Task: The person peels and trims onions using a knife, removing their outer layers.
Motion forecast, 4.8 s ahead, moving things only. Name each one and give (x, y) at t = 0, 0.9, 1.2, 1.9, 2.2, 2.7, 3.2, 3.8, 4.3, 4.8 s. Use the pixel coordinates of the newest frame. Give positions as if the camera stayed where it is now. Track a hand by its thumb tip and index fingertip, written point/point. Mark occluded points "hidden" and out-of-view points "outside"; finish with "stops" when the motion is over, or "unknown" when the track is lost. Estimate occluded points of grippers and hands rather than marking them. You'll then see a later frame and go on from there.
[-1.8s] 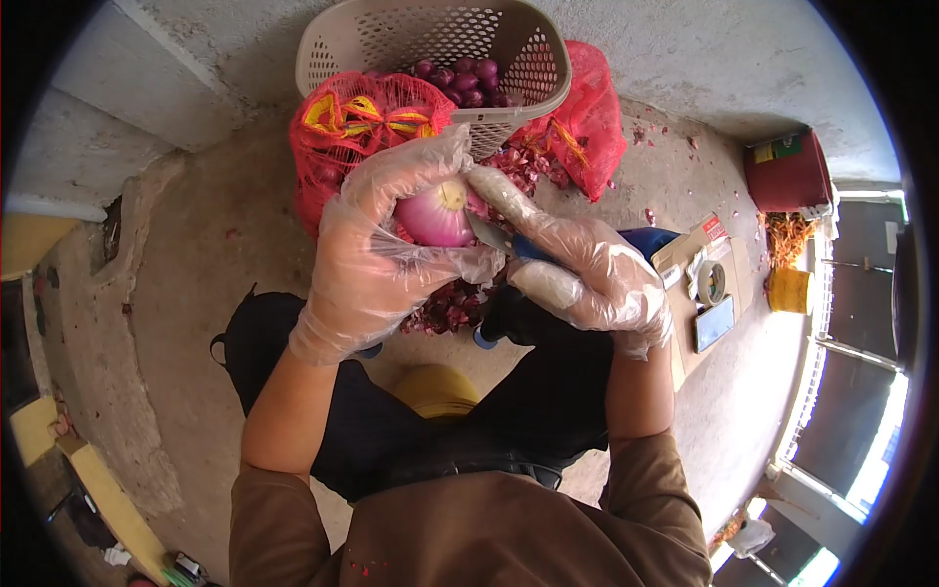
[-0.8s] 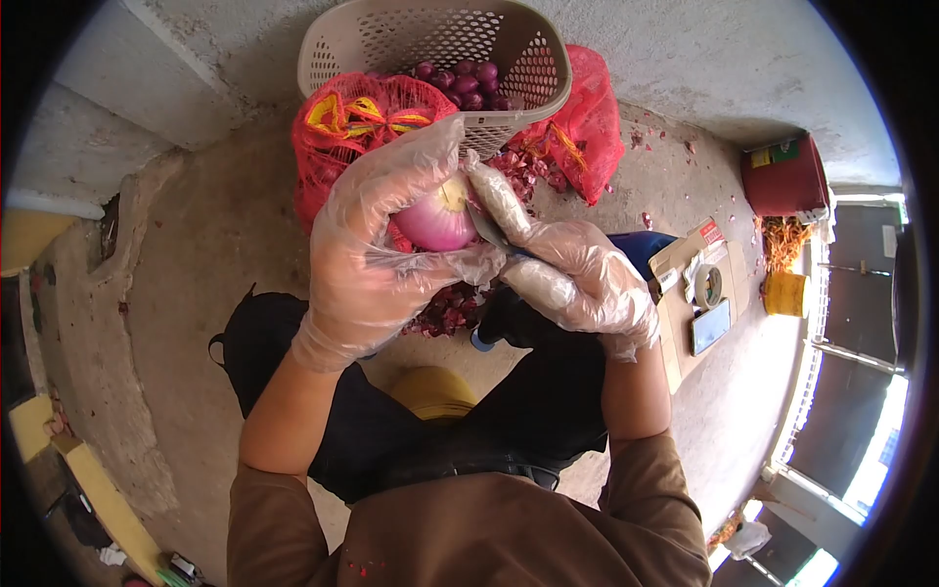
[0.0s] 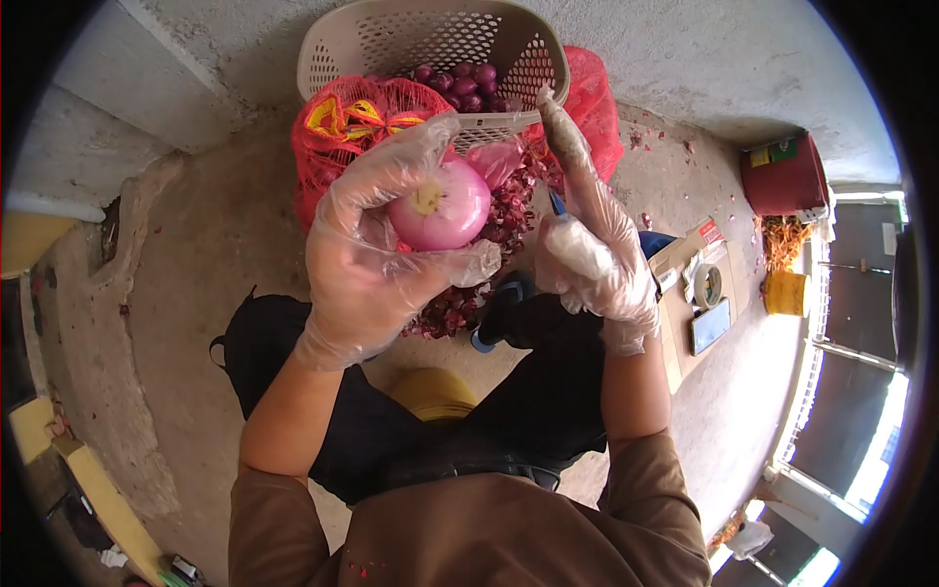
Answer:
peeled pink-purple onion: (440, 204) (446, 206) (447, 205) (441, 194) (432, 186) (438, 205) stops
blue-handled knife: (556, 201) (517, 231) (534, 204) (504, 243) (526, 219) (507, 240) (504, 241) (502, 241) (517, 221) (527, 240)
left hand: (482, 266)/(430, 171) (481, 259)/(442, 171) (473, 252)/(441, 168) (394, 179)/(442, 130) (372, 166)/(422, 143) (426, 210)/(439, 118) (435, 210)/(437, 117) (421, 198)/(446, 142) (427, 203)/(435, 134) (429, 215)/(434, 123)
right hand: (547, 236)/(527, 142) (519, 259)/(490, 169) (530, 229)/(496, 152) (500, 272)/(507, 133) (516, 252)/(526, 121) (502, 274)/(491, 151) (507, 271)/(476, 167) (506, 274)/(472, 188) (506, 242)/(481, 156) (531, 255)/(509, 152)

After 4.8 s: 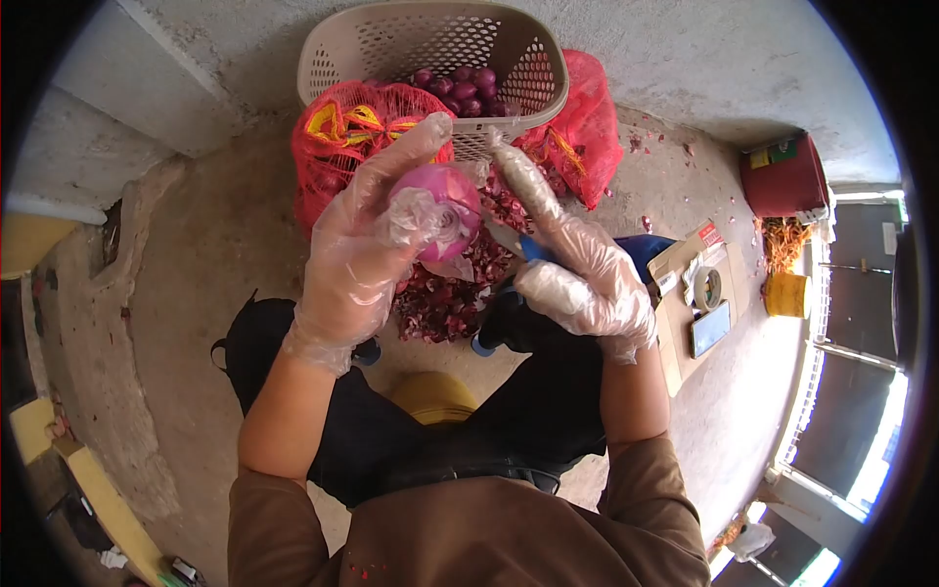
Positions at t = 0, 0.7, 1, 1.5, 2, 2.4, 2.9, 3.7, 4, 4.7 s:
peeled pink-purple onion: (436, 211) (431, 214) (435, 219) (429, 213) (423, 201) (424, 202) (423, 201) (430, 193) (430, 194) (438, 204)
blue-handled knife: (524, 245) (505, 245) (512, 244) (509, 247) (500, 233) (503, 237) (499, 235) (503, 233) (496, 231) (529, 207)
left hand: (426, 222)/(432, 130) (432, 216)/(441, 147) (430, 228)/(444, 153) (422, 211)/(436, 144) (410, 197)/(424, 132) (416, 210)/(421, 128) (448, 215)/(436, 136) (436, 207)/(424, 121) (441, 206)/(425, 124) (425, 218)/(439, 132)
right hand: (527, 260)/(506, 158) (503, 273)/(465, 177) (508, 267)/(472, 179) (503, 274)/(470, 177) (499, 262)/(462, 176) (515, 275)/(465, 188) (494, 259)/(468, 162) (498, 263)/(498, 137) (494, 264)/(479, 156) (525, 240)/(514, 152)

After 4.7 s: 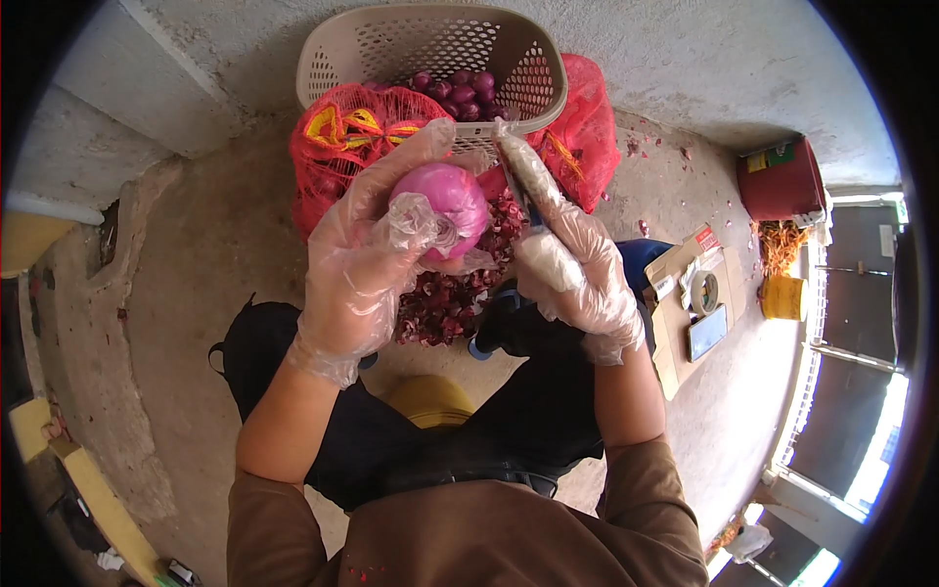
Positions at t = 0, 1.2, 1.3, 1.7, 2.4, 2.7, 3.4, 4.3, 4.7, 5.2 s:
peeled pink-purple onion: (440, 211) (441, 211) (434, 212) (417, 223) (417, 244) (428, 257) (411, 244) (438, 241) (428, 225) (416, 88)
blue-handled knife: (530, 214) (533, 210) (537, 207) (536, 236) (498, 274) (505, 261) (529, 224) (536, 232) (526, 248) (526, 239)
left hand: (428, 225)/(441, 138) (401, 188)/(446, 137) (387, 181)/(445, 133) (366, 191)/(448, 156) (362, 178)/(475, 208) (376, 182)/(475, 218) (384, 192)/(452, 206) (425, 198)/(464, 181) (422, 196)/(450, 171) (441, 74)/(431, 63)
right hand: (526, 247)/(515, 159) (534, 245)/(518, 153) (535, 251)/(521, 157) (517, 278)/(513, 150) (494, 301)/(456, 201) (502, 285)/(465, 183) (528, 243)/(540, 152) (540, 251)/(536, 180) (535, 281)/(521, 201) (530, 263)/(523, 207)

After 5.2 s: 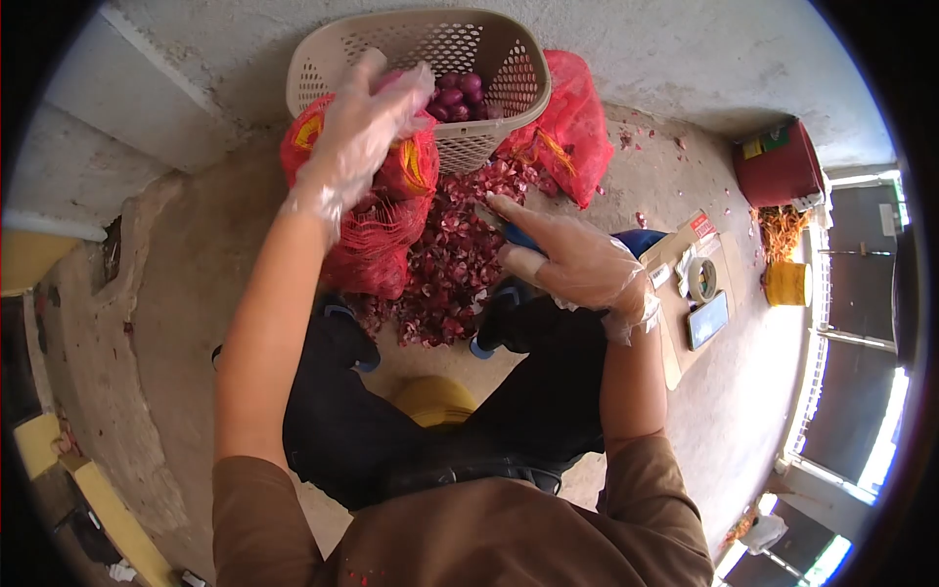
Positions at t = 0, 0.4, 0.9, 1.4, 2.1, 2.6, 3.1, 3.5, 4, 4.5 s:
blue-handled knife: (508, 230) (506, 230) (505, 223) (503, 202) (473, 221) (481, 215) (494, 208) (494, 215) (494, 214) (483, 212)
dark red onion with skin: hidden hidden hidden (359, 144) (409, 167) (437, 180) (441, 191) (443, 187) (437, 196) (435, 185)
left hand: (414, 76)/(407, 66) (396, 192)/(392, 171) (402, 180)/(395, 161) (372, 137)/(373, 110) (353, 124)/(408, 115) (393, 146)/(442, 109) (390, 158)/(438, 116) (390, 146)/(442, 116) (372, 148)/(450, 126) (390, 145)/(434, 122)
right hand: (513, 253)/(504, 199) (508, 254)/(498, 195) (510, 250)/(501, 192) (508, 228)/(508, 157) (470, 253)/(497, 132) (466, 241)/(488, 121) (470, 230)/(482, 125) (479, 245)/(480, 130) (472, 243)/(467, 135) (472, 239)/(473, 131)

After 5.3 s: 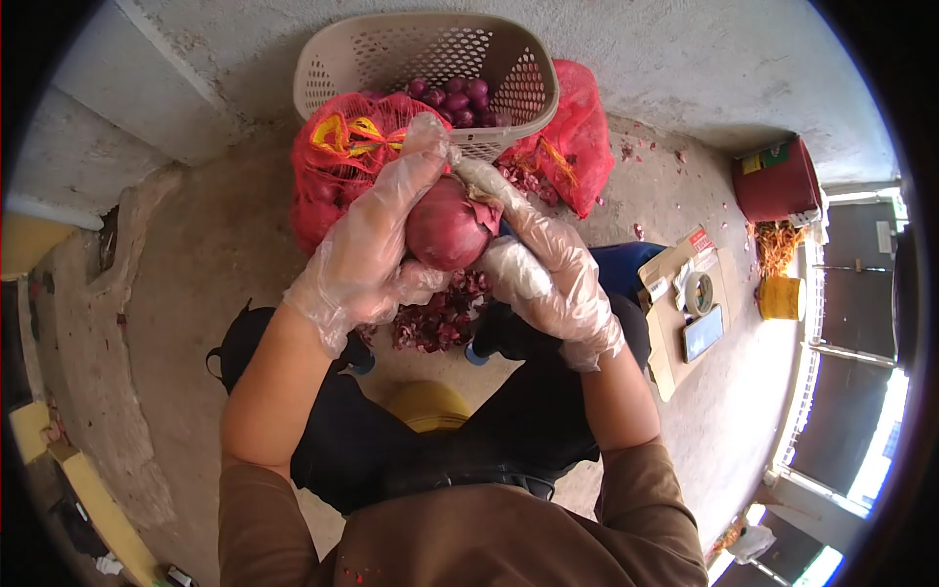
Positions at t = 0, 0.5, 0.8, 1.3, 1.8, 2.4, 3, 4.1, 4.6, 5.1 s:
blue-handled knife: (502, 226) (540, 199) (561, 176) (536, 201) (527, 234) (547, 207) (554, 189) (505, 219) (519, 204) (559, 197)
dark red onion with skin: (448, 226) (487, 196) (479, 200) (459, 188) (462, 204) (472, 196) (442, 177) (460, 193) (462, 197) (465, 189)
left hand: (419, 139)/(450, 161) (486, 207)/(496, 136) (485, 185)/(498, 129) (448, 179)/(465, 131) (461, 197)/(479, 151) (478, 243)/(480, 126) (479, 190)/(464, 118) (447, 192)/(453, 128) (417, 167)/(465, 138) (502, 232)/(482, 119)
right hand: (491, 248)/(471, 165) (532, 216)/(509, 156) (554, 188)/(544, 126) (528, 212)/(525, 156) (507, 262)/(492, 179) (534, 221)/(519, 159) (550, 207)/(547, 151) (494, 240)/(496, 142) (510, 213)/(503, 141) (532, 217)/(547, 123)

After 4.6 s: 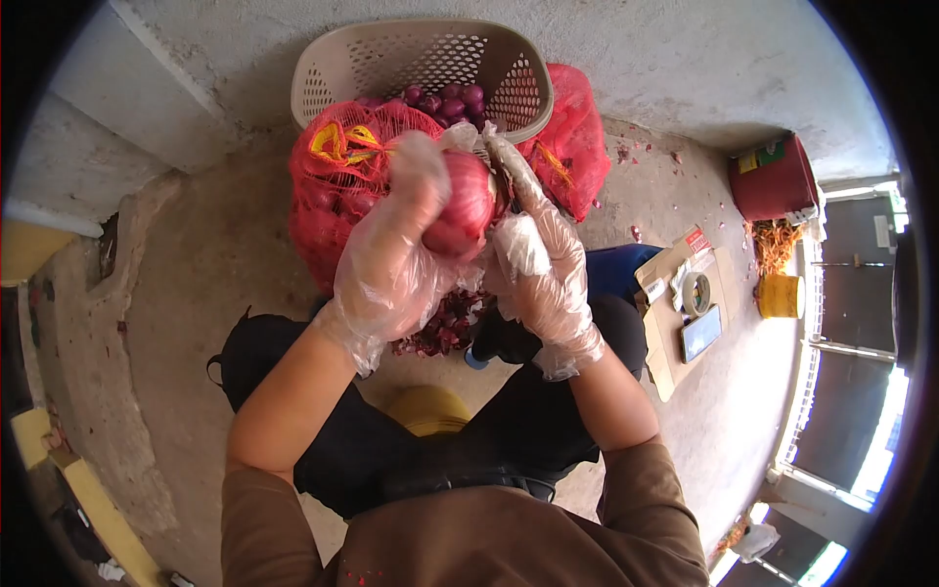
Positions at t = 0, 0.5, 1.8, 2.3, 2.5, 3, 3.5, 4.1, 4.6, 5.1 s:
blue-handled knife: (512, 210) (551, 202) (516, 236) (527, 240) (521, 235) (518, 231) (521, 238) (544, 214) (525, 230) (514, 235)
left hand: (412, 176)/(458, 146) (497, 238)/(475, 127) (497, 248)/(468, 141) (485, 249)/(467, 139) (478, 241)/(460, 133) (483, 239)/(460, 138) (475, 246)/(465, 137) (485, 242)/(460, 139) (492, 238)/(484, 136) (478, 237)/(478, 135)
right hand: (503, 219)/(496, 148) (525, 222)/(539, 129) (515, 260)/(491, 176) (532, 268)/(497, 191) (526, 266)/(495, 174) (508, 266)/(493, 174) (506, 258)/(488, 174) (525, 243)/(518, 150) (514, 256)/(500, 161) (500, 258)/(486, 169)

